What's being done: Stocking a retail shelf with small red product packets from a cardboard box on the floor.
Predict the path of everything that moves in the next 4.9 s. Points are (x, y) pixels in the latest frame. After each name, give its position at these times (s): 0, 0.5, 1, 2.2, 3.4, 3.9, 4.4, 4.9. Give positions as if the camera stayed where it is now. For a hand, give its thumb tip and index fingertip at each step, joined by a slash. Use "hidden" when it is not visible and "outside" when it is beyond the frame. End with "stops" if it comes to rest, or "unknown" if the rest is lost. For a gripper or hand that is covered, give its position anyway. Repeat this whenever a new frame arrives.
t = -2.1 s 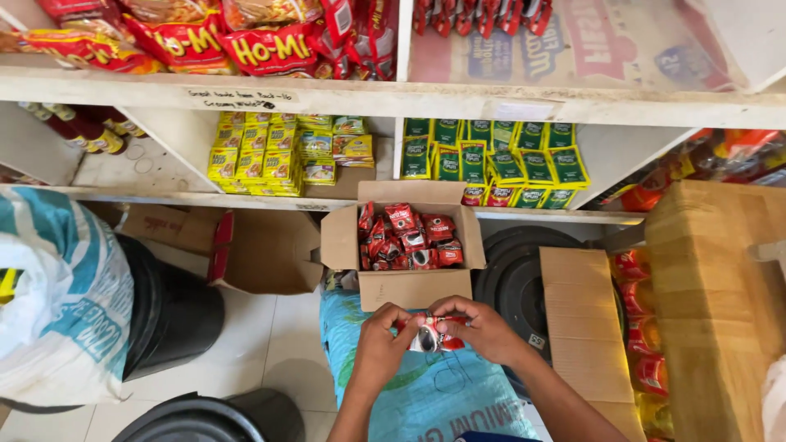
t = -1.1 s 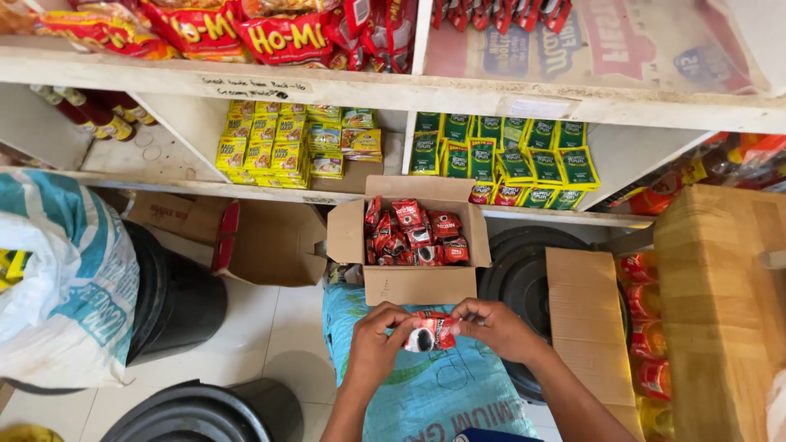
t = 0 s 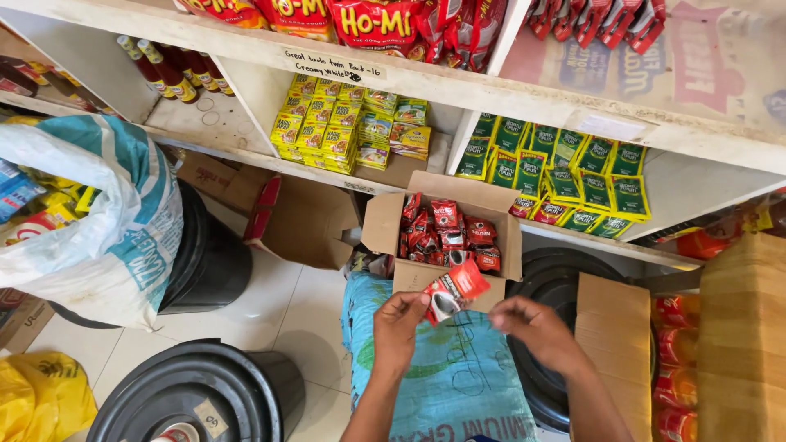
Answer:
small red Nescafe coffee packet: (454, 291) (469, 300) (474, 331) (471, 301) (493, 330) (497, 290) (673, 141) (718, 28)
left hand: (427, 300)/(431, 300) (473, 331)/(467, 333) (462, 322)/(459, 314) (459, 299)/(455, 295) (467, 321)/(463, 322) (481, 304)/(477, 300) (652, 195)/(670, 146) (698, 64)/(718, 34)
right hand: (497, 320)/(495, 318) (488, 309)/(485, 285) (494, 328)/(489, 316) (493, 319)/(494, 312) (515, 315)/(518, 313) (501, 315)/(509, 284) (653, 182)/(682, 142) (697, 43)/(702, 45)

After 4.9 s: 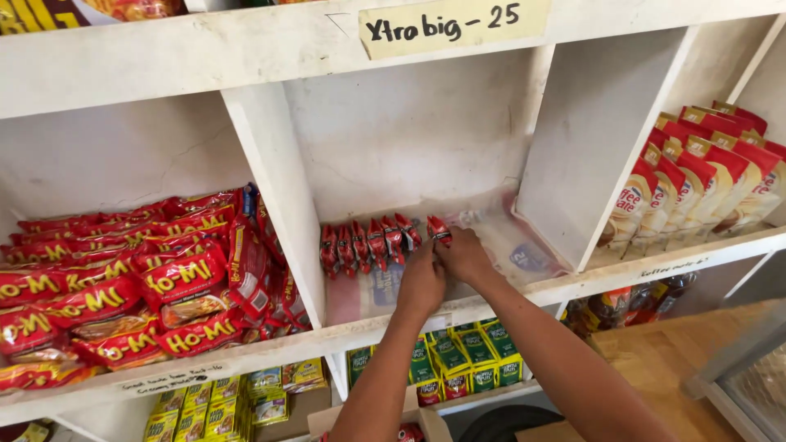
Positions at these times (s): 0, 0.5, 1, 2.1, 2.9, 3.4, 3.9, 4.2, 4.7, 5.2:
small red Nescafe coffee packet: (440, 232) (420, 226) (421, 226) (427, 231) (427, 226) (422, 242) stops
left hand: (437, 260)/(438, 239) (435, 262)/(421, 234) (432, 261)/(422, 238) (410, 257)/(399, 250) (411, 255)/(403, 248) (405, 327)/(407, 321) outside outside outside outside
right hand: (437, 241)/(443, 238) (423, 229)/(420, 226) (430, 230)/(428, 214) (437, 226)/(434, 218) (420, 249)/(419, 214) (446, 229)/(451, 210) outside outside outside outside

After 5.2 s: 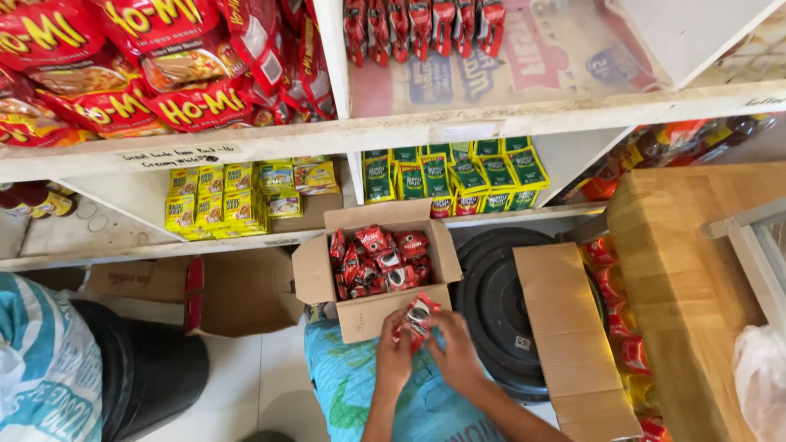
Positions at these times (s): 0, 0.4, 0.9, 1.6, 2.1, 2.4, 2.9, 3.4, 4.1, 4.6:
small red Nescafe coffee packet: (418, 320) (421, 343) (416, 348) (424, 334) (420, 330) (417, 319) (422, 331) (416, 299) (420, 330) (436, 356)
left hand: (409, 330)/(407, 318) (398, 325)/(397, 329) (395, 320)/(395, 332) (401, 315)/(398, 329) (397, 312)/(396, 317) (407, 325)/(404, 313) (401, 326)/(400, 322) (397, 326)/(387, 316) (409, 337)/(405, 330) (416, 357)/(406, 357)
right hand: (426, 341)/(427, 324) (424, 343)/(423, 328) (434, 343)/(439, 344) (444, 328)/(442, 324) (432, 331)/(426, 325) (439, 325)/(434, 315) (442, 329)/(445, 323) (435, 317)/(433, 319) (436, 325)/(433, 317) (449, 346)/(456, 339)

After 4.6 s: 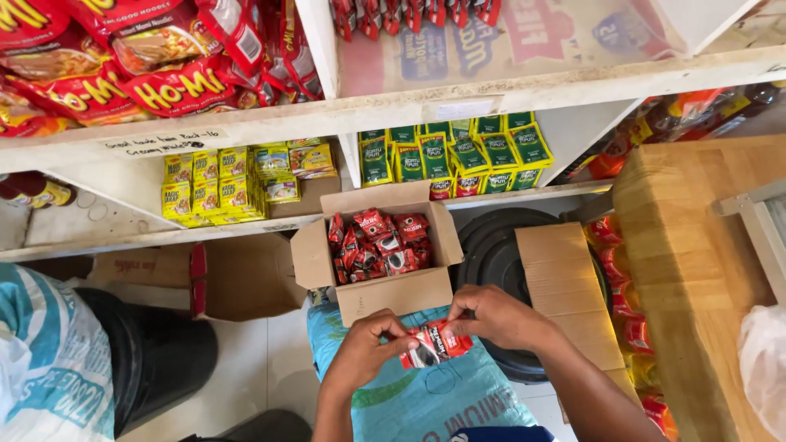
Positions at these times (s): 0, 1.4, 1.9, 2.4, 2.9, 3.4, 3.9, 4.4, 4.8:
small red Nescafe coffee packet: (435, 343) (456, 308) (472, 257) (532, 82) outside outside outside outside outside
left hand: (415, 343)/(404, 344) (436, 300)/(433, 300) (452, 243)/(443, 217) (519, 113)/(514, 81) (514, 44)/(508, 11) (511, 47)/(501, 24) stops
right hand: (448, 332)/(455, 325) (482, 299)/(485, 300) (493, 265)/(486, 248) (533, 114)/(544, 91) (511, 21)/(529, 13) (494, 19)/(510, 2) (489, 28)/outside (491, 27)/outside (490, 27)/outside

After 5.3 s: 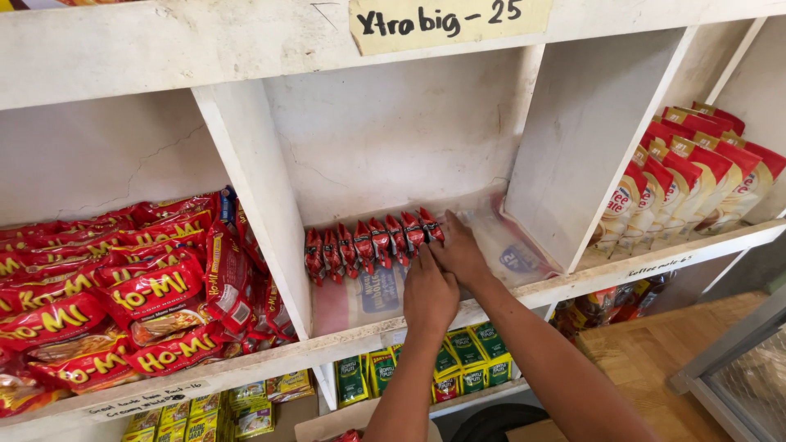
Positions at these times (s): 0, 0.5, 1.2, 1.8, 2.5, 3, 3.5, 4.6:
small red Nescafe coffee packet: (432, 228) (429, 249) stops
left hand: (443, 272)/(427, 246) (410, 354)/(412, 346) outside outside outside outside outside outside
right hand: (432, 242)/(449, 211) (465, 309)/(463, 298) outside outside outside outside outside outside

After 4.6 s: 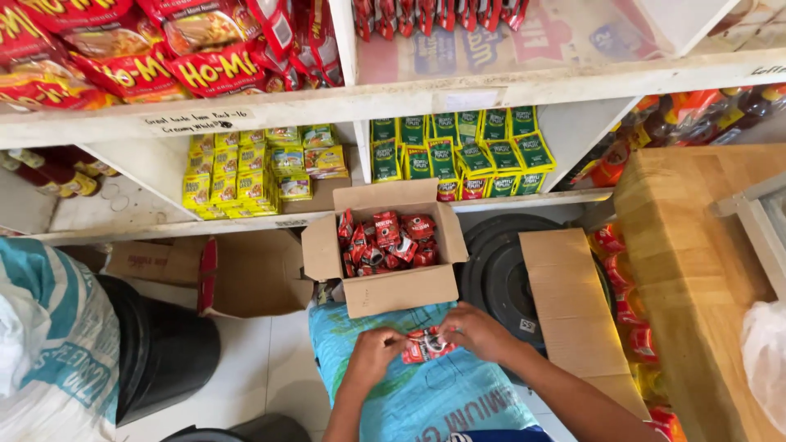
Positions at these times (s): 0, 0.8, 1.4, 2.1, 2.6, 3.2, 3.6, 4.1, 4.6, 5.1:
small red Nescafe coffee packet: (427, 345) (421, 315) (419, 337) (417, 341) (418, 342) (422, 347) (418, 347) (418, 351) (401, 286) (433, 309)
left hand: (409, 342)/(404, 341) (415, 324)/(407, 312) (399, 328)/(398, 331) (397, 332)/(394, 337) (400, 332)/(395, 338) (400, 336)/(396, 343) (398, 334)/(394, 343) (393, 340)/(390, 347) (382, 307)/(387, 308) (407, 302)/(397, 283)
right hand: (445, 338)/(444, 334) (439, 321)/(440, 304) (433, 329)/(434, 325) (434, 334)/(436, 330) (434, 330)/(438, 330) (439, 332)/(447, 332) (436, 334)/(438, 335) (433, 336)/(442, 335) (433, 293)/(432, 283) (450, 305)/(445, 291)

